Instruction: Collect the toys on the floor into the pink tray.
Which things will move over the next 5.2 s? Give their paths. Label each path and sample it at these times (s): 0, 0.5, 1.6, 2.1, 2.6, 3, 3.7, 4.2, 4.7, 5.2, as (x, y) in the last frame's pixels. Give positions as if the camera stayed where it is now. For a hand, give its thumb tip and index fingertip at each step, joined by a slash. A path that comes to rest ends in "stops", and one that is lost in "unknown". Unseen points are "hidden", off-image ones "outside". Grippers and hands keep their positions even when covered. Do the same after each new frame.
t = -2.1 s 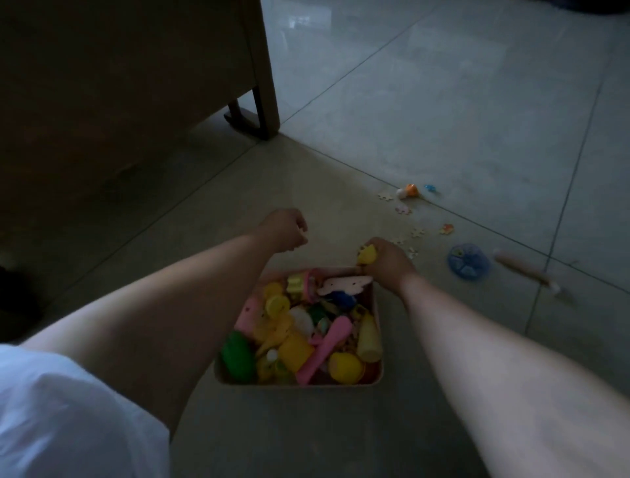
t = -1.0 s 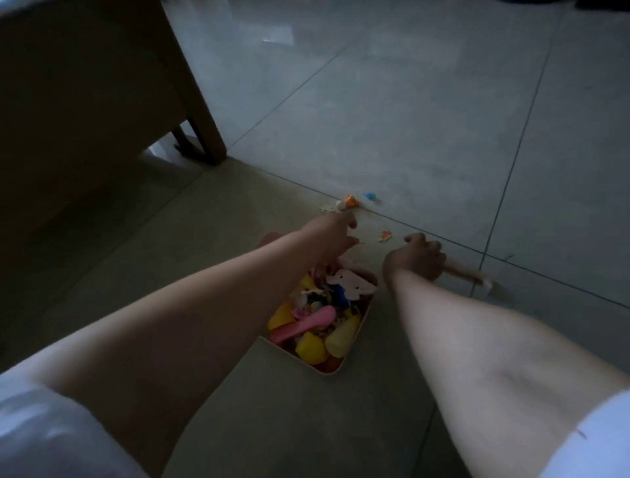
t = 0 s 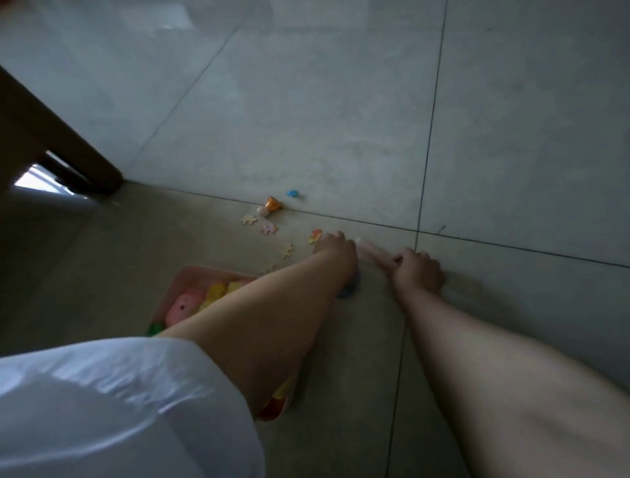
round blue toy: (346, 283) (261, 243) hidden hidden hidden hidden (181, 362) stops
long pale pink doll leg: (382, 257) (293, 236) (231, 343) stops
yellow patterned puzzle piece: (287, 250) (287, 250) (287, 250) (287, 250) (287, 250) (287, 259) (232, 264) hidden hidden hidden
left hand: (343, 269)/(343, 246) (267, 238)/(265, 229) (267, 269)/(258, 249) (265, 257)/(266, 247) (246, 284)/(241, 277) (262, 276)/(258, 261) (220, 275)/(216, 277) (202, 267)/(193, 269) (265, 234)/(258, 219) (274, 222)/(269, 216)
right hand: (397, 259)/(397, 259) (297, 250)/(298, 248) (283, 273)/(277, 264) (293, 262)/(294, 255) (290, 250)/(292, 232) (285, 258)/(290, 244) (227, 265)/(234, 259) (239, 257)/(229, 258) (303, 244)/(316, 227) (311, 234)/(319, 229)

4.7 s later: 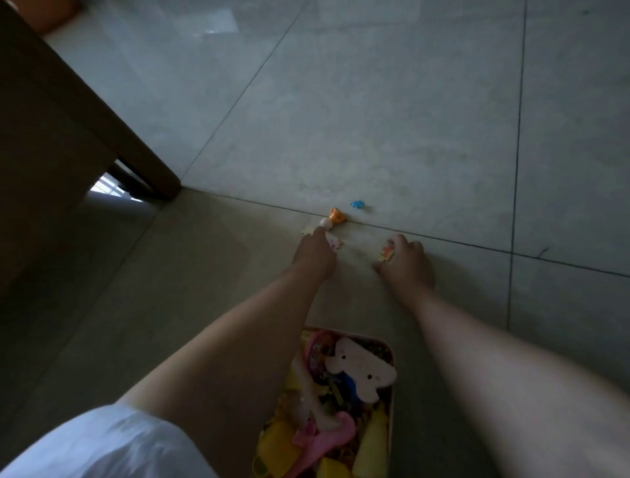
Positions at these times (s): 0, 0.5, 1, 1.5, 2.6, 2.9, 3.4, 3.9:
orange and white toy figure: (334, 218) (334, 218) (338, 212) hidden (249, 341) stops
left hand: (331, 248)/(322, 230) (339, 234)/(333, 228) (343, 220)/(335, 200) (338, 237)/(336, 236) (247, 313)/(237, 306) (291, 266)/(288, 247) (309, 243)/(310, 212) (314, 238)/(316, 237)
right hand: (374, 261)/(388, 242) (381, 249)/(391, 244) (382, 246)/(383, 241) (376, 257)/(374, 249) (276, 315)/(269, 298) (322, 286)/(316, 278) (356, 233)/(355, 194) (337, 241)/(339, 244)

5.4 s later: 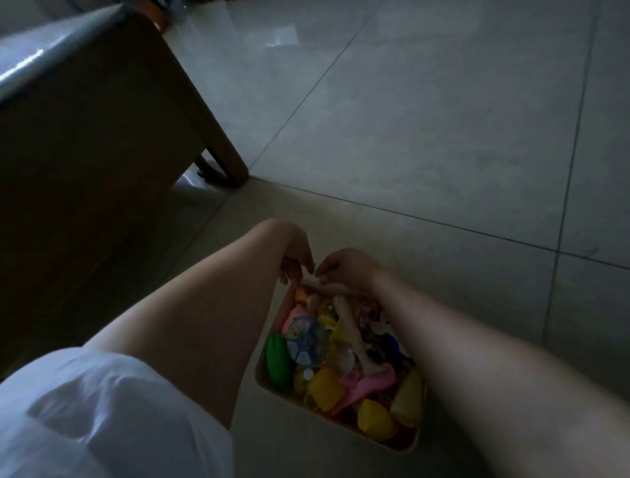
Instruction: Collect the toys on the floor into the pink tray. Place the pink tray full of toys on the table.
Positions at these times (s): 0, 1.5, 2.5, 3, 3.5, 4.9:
pink toy tray: (342, 363) (383, 249) (373, 320) (250, 182) outside outside
left hand: (311, 269)/(305, 273) (342, 251)/(316, 238) (271, 314)/(274, 337) (2, 114)/(43, 174) outside outside
right hand: (322, 278)/(320, 272) (428, 248)/(449, 253) (450, 382)/(456, 370) (298, 195)/(331, 193) outside outside

